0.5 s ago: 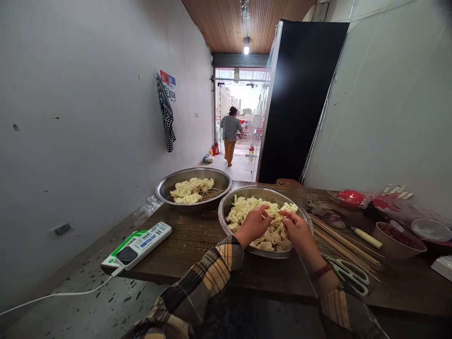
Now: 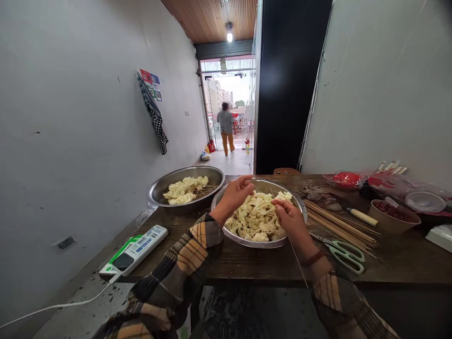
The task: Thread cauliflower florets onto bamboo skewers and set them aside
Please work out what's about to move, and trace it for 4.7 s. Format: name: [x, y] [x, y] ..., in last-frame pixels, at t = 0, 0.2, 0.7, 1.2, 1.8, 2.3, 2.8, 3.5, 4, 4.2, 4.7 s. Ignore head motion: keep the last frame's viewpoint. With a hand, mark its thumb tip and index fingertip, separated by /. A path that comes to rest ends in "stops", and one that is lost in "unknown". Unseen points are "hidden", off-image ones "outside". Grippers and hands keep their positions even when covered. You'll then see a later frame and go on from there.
left hand: [255, 186]/[254, 179] [258, 183]/[257, 177] [256, 192]/[256, 188] [256, 194]/[257, 193] [258, 195]/[260, 194] [264, 212]/[269, 211] [255, 195]/[256, 197] [261, 198]/[260, 195] [253, 198]/[254, 196] [255, 205]/[259, 206] [258, 210]/[262, 211]
right hand: [275, 206]/[271, 204] [277, 207]/[274, 204] [278, 206]/[275, 199] [277, 201]/[275, 199] [279, 202]/[275, 198] [281, 203]/[277, 198] [277, 207]/[270, 201] [271, 210]/[262, 200] unknown

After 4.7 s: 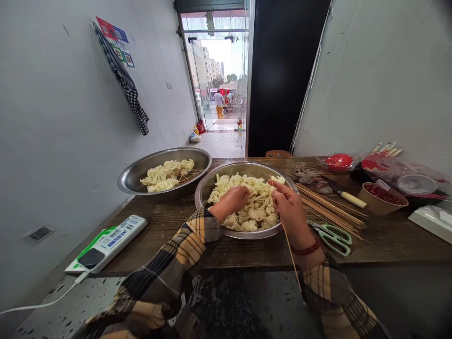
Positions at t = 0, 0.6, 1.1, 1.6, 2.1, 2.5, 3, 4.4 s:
bamboo skewer: [286, 235] [285, 232] [276, 228] [274, 229] [274, 227] [274, 227] [275, 226] [272, 223]
cauliflower floret: hidden [243, 181] [250, 177] [248, 177] [248, 179] [249, 182] [249, 182] [252, 184]
left hand: [246, 197]/[250, 198] [249, 188]/[245, 180] [248, 183]/[245, 179] [247, 182]/[244, 178] [246, 184]/[244, 180] [248, 186]/[246, 183] [246, 186]/[244, 188] [249, 182]/[247, 189]
right hand: [273, 192]/[268, 182] [267, 196]/[258, 186] [260, 199]/[251, 189] [258, 201]/[249, 189] [258, 201]/[249, 189] [258, 200]/[249, 190] [258, 201]/[249, 192] [258, 200]/[253, 198]

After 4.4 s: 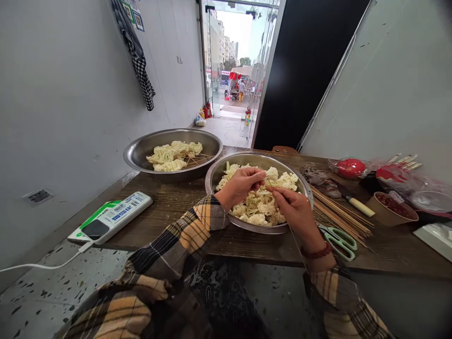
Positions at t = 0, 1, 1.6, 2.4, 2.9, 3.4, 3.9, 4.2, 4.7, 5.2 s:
bamboo skewer: [287, 219] [295, 216] [295, 217] [282, 212] stops
cauliflower floret: [270, 176] [294, 177] [294, 177] [274, 181] stops
cauliflower floret: hidden hidden [263, 174] [256, 165] [255, 166] [257, 167] [256, 166] [257, 170] [260, 171] [257, 171]
left hand: [268, 174]/[264, 180] [266, 193]/[267, 197] [264, 178]/[261, 182] [260, 168]/[254, 163] [258, 171]/[256, 164] [264, 174]/[259, 166] [255, 163]/[254, 164] [252, 160]/[256, 167] [264, 175]/[262, 169] [255, 169]/[249, 168]
right hand: [274, 193]/[267, 190] [293, 183]/[283, 184] [291, 184]/[280, 185] [271, 191]/[265, 200] [271, 191]/[265, 198] [271, 191]/[266, 200] [271, 191]/[267, 201] [271, 190]/[267, 201] [270, 191]/[267, 203] [274, 190]/[266, 192]

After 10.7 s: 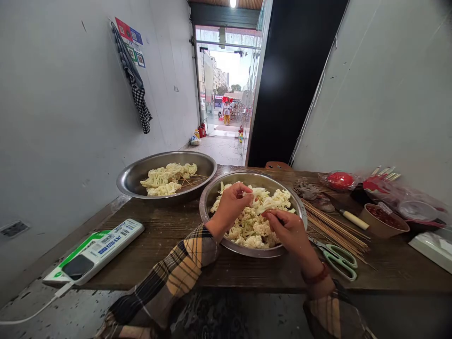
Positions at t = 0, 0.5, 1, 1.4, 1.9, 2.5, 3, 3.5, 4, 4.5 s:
bamboo skewer: [279, 232] [278, 231] [276, 231] [280, 231] [279, 225] [277, 221] [277, 217] [289, 223] stops
cauliflower floret: [268, 203] [268, 202] [267, 202] [271, 202] [275, 203] [274, 201] [274, 201] [289, 197] stops
cauliflower floret: [257, 194] [260, 196] [255, 193] [260, 194] [267, 198] [267, 196] [267, 198] [282, 193] stops
left hand: [254, 197]/[251, 195] [260, 199]/[258, 196] [253, 189]/[252, 196] [258, 192]/[256, 200] [267, 197]/[263, 204] [267, 197]/[264, 200] [270, 198]/[269, 200] [266, 227]/[269, 224] [264, 227]/[268, 224] [258, 195]/[256, 190]
right hand: [267, 214]/[262, 220] [268, 212]/[266, 224] [264, 214]/[259, 220] [267, 214]/[263, 223] [270, 211]/[267, 223] [269, 210]/[267, 222] [273, 209]/[268, 218] [287, 204]/[277, 207] stops

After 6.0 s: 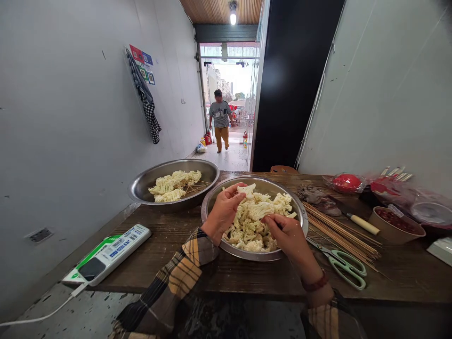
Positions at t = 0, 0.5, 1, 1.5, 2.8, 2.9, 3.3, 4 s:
left hand: [247, 194]/[246, 184] [244, 194]/[244, 187] [243, 192]/[240, 189] [247, 198]/[244, 189] [239, 192]/[237, 194] stops

